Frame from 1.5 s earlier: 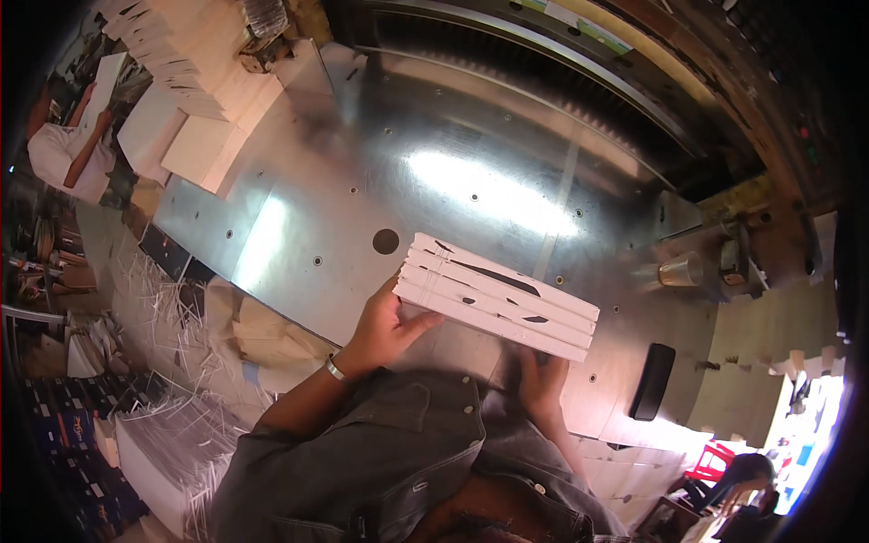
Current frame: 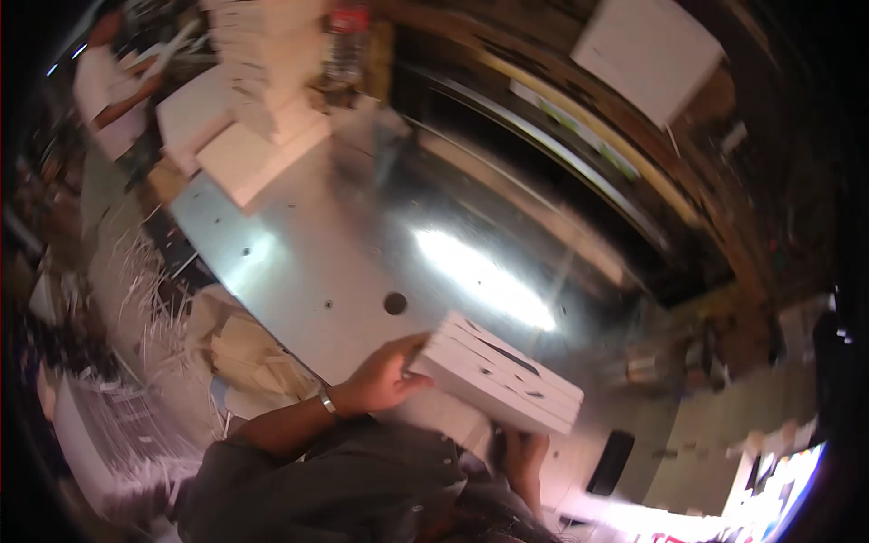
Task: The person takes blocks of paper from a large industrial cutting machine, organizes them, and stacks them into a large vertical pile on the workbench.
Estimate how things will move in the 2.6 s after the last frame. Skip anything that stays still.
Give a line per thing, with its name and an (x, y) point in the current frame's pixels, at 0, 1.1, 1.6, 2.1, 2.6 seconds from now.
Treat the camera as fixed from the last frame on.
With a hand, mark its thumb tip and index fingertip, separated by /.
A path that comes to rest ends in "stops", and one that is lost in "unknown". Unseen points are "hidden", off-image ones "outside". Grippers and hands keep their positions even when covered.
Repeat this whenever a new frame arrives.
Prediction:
stack of white paper blocks: (500, 375) (515, 222) (473, 139) (480, 129) (468, 126)
left hand: (435, 380)/(438, 339) (485, 208)/(440, 186) (498, 152)/(455, 138) (500, 136)/(466, 133) (501, 138)/(467, 134)
right hand: (505, 428)/(513, 411) (553, 263)/(556, 265) (521, 163)/(515, 169) (529, 148)/(524, 152) (516, 167)/(529, 168)

